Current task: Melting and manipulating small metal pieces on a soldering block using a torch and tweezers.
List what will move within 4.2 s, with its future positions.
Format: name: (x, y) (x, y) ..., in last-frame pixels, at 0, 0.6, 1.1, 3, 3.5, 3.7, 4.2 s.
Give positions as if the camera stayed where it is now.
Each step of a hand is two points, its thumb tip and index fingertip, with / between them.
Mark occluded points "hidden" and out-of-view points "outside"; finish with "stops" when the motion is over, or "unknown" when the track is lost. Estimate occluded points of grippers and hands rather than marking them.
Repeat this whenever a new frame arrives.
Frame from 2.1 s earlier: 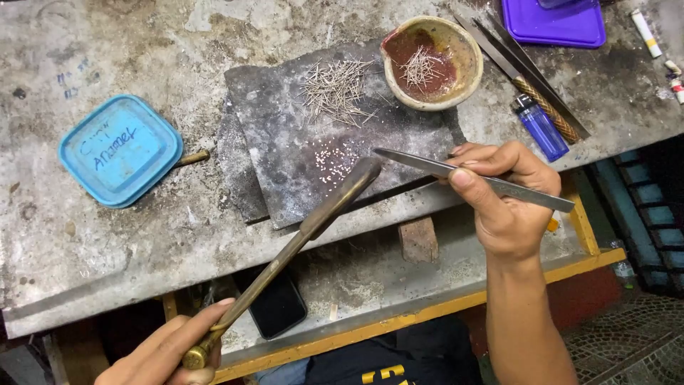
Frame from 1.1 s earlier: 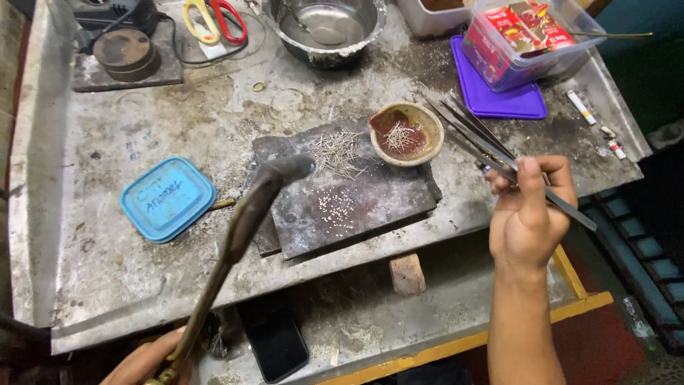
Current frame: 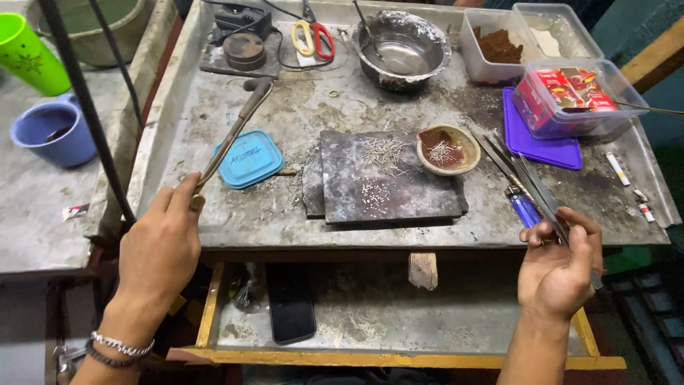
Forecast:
brass gas torch: (227, 144) (203, 145) (200, 139) (222, 218) (256, 214) (248, 215) (247, 224)
steel tweezers: (556, 222) (540, 222) (533, 199) (482, 207) (470, 193) (479, 197) (468, 189)
left hand: (191, 214)/(194, 174) (175, 208)/(180, 173) (184, 190)/(177, 166) (199, 320)/(204, 309) (226, 296)/(233, 283) (217, 305)/(224, 286) (221, 296)/(207, 302)
right hand: (572, 232)/(565, 219) (582, 234)/(549, 221) (558, 221)/(546, 207) (467, 197)/(477, 205) (459, 182)/(465, 196) (468, 184)/(475, 199) (455, 177)/(463, 192)

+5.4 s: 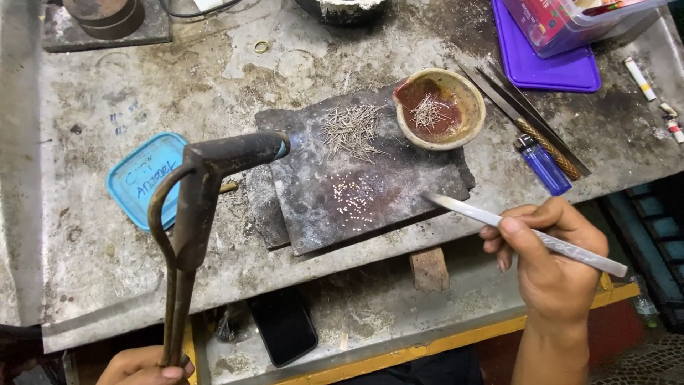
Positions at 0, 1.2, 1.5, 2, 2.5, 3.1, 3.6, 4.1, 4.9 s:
brass gas torch: (185, 262) (186, 264) (192, 262) (201, 257) (173, 266) (166, 269) (165, 270) (156, 273) (196, 273)
steel tweezers: (526, 233) (518, 204) (519, 204) (511, 201) (515, 196) (516, 204) (521, 203) (510, 204) (530, 188)
left hand: (181, 370)/(188, 378) (180, 374)/outside (183, 374)/outside (187, 370)/outside (168, 380)/outside (162, 382)/outside outside outside outside/(174, 382)
right hand: (506, 220)/(521, 233) (505, 192)/(515, 206) (505, 192)/(516, 207) (496, 191)/(506, 203) (498, 186)/(512, 197) (498, 192)/(513, 206) (504, 193)/(516, 208) (491, 194)/(504, 205) (488, 183)/(502, 190)

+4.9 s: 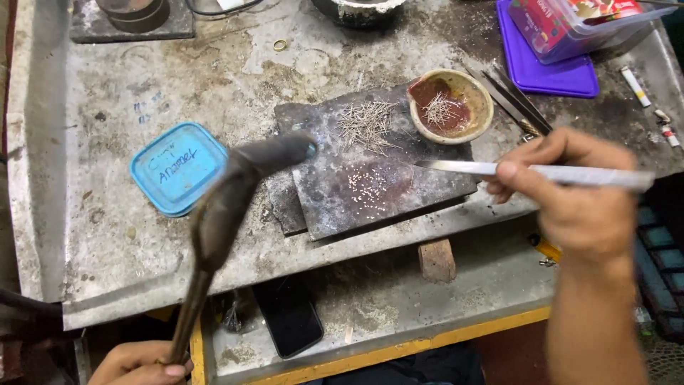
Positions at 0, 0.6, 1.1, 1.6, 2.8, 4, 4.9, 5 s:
brass gas torch: (208, 262) (307, 249) (319, 236) (319, 234) (320, 233) (223, 246) (232, 247) (235, 246)
steel tweezers: (537, 173) (489, 188) (489, 187) (487, 188) (488, 188) (544, 183) (571, 184) (569, 172)
left hand: (182, 374)/(186, 368) (256, 321)/(247, 309) (265, 303)/(262, 297) (269, 300)/(263, 292) (268, 301)/(262, 292) (200, 366)/(196, 344) (202, 367)/(187, 346) (204, 364)/(188, 346)
right hand: (498, 169)/(511, 176) (476, 180)/(491, 187) (476, 178)/(490, 185) (476, 179)/(490, 186) (474, 179)/(488, 187) (524, 175)/(544, 175) (524, 189)/(538, 177) (514, 180)/(531, 172)

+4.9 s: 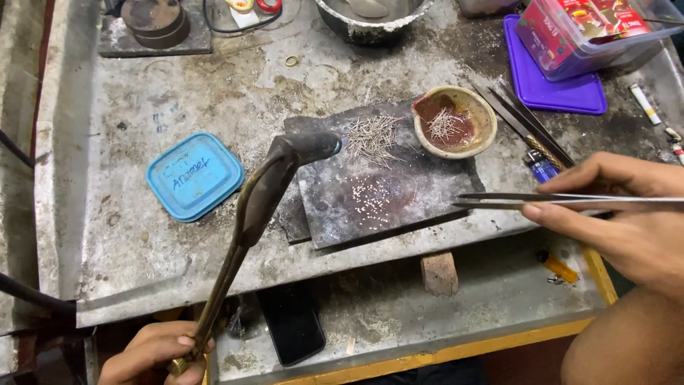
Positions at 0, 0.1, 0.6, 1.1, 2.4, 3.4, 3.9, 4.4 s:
brass gas torch: (237, 251) (240, 250) (230, 247) (128, 236) (212, 233) (229, 244) (299, 263) (308, 252)
steel tweezers: (572, 201) (570, 189) (572, 163) (569, 180) (533, 160) (515, 135) (493, 185) (484, 183)
left hand: (203, 367)/(190, 345) (205, 365)/(191, 345) (204, 368)/(192, 345) (129, 352)/(153, 343) (185, 369)/(196, 338) (189, 370)/(192, 345) (240, 347)/(238, 334) (255, 331)/(247, 316)
right hand: (525, 205)/(539, 193) (515, 196)/(531, 188) (519, 164)/(539, 174) (545, 173)/(556, 182) (493, 155)/(519, 168) (464, 140)/(484, 145) (476, 177)/(493, 181) (469, 175)/(484, 182)

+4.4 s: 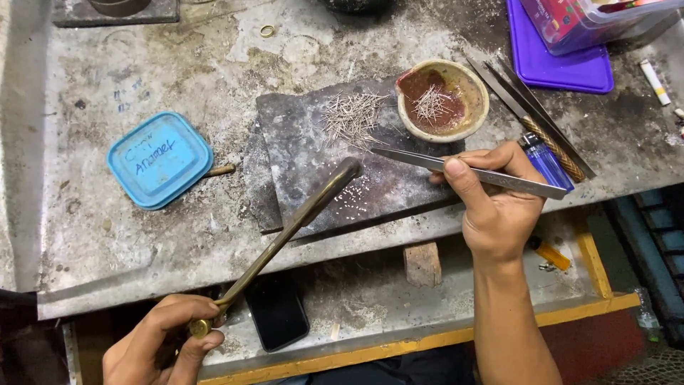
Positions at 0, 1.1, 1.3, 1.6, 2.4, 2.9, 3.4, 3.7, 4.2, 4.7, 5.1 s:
brass gas torch: (278, 243) (281, 235) (281, 235) (281, 235) (222, 230) (231, 235) (248, 240) (284, 247) (280, 253) (285, 254) (287, 250)
steel tweezers: (468, 171) (465, 170) (465, 170) (465, 171) (538, 163) (459, 182) (473, 194) (475, 220) (485, 217) (475, 203) (471, 205)
left hand: (215, 328)/(209, 311) (221, 312)/(215, 302) (220, 312)/(215, 302) (219, 313)/(215, 302) (156, 337)/(159, 325) (163, 339)/(167, 326) (183, 332)/(182, 322) (220, 327)/(212, 312) (209, 333)/(207, 320) (213, 335)/(210, 318) (215, 329)/(213, 316)
right hand: (452, 161)/(468, 170) (448, 161)/(466, 169) (446, 161)/(465, 168) (447, 162)/(465, 168) (495, 153)/(540, 152) (429, 164)/(457, 173) (447, 175)/(470, 188) (472, 213)/(493, 222) (476, 206)/(497, 217) (462, 192)/(487, 206) (456, 194)/(478, 206)

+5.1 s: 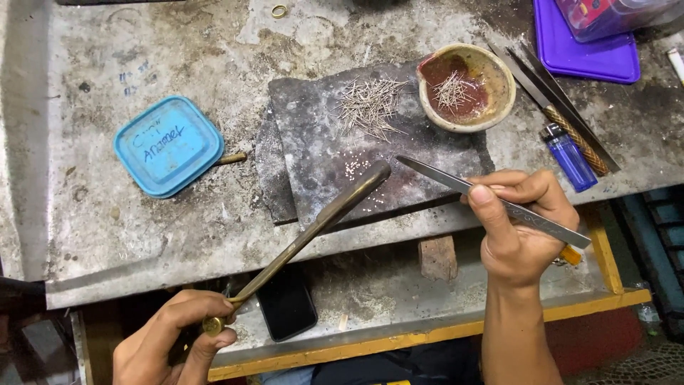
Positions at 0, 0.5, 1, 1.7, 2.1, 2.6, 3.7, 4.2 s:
brass gas torch: (300, 243) (300, 242) (302, 241) (298, 241) (269, 236) (203, 223) (209, 222) (201, 225)
steel tweezers: (493, 199) (490, 200) (492, 201) (491, 200) (519, 186) (531, 163) (509, 165) (538, 200)
left hand: (228, 323)/(226, 309) (230, 322)/(225, 309) (231, 324)/(226, 308) (226, 325)/(222, 309) (191, 329)/(198, 316) (151, 353)/(170, 325) (157, 345)/(161, 323) (151, 354)/(160, 324)
right hand: (477, 187)/(500, 199) (474, 186)/(500, 203) (476, 186)/(499, 201) (475, 187)/(499, 201) (517, 175)/(536, 190) (492, 149)/(531, 147) (475, 143)/(505, 159) (513, 179)/(542, 202)

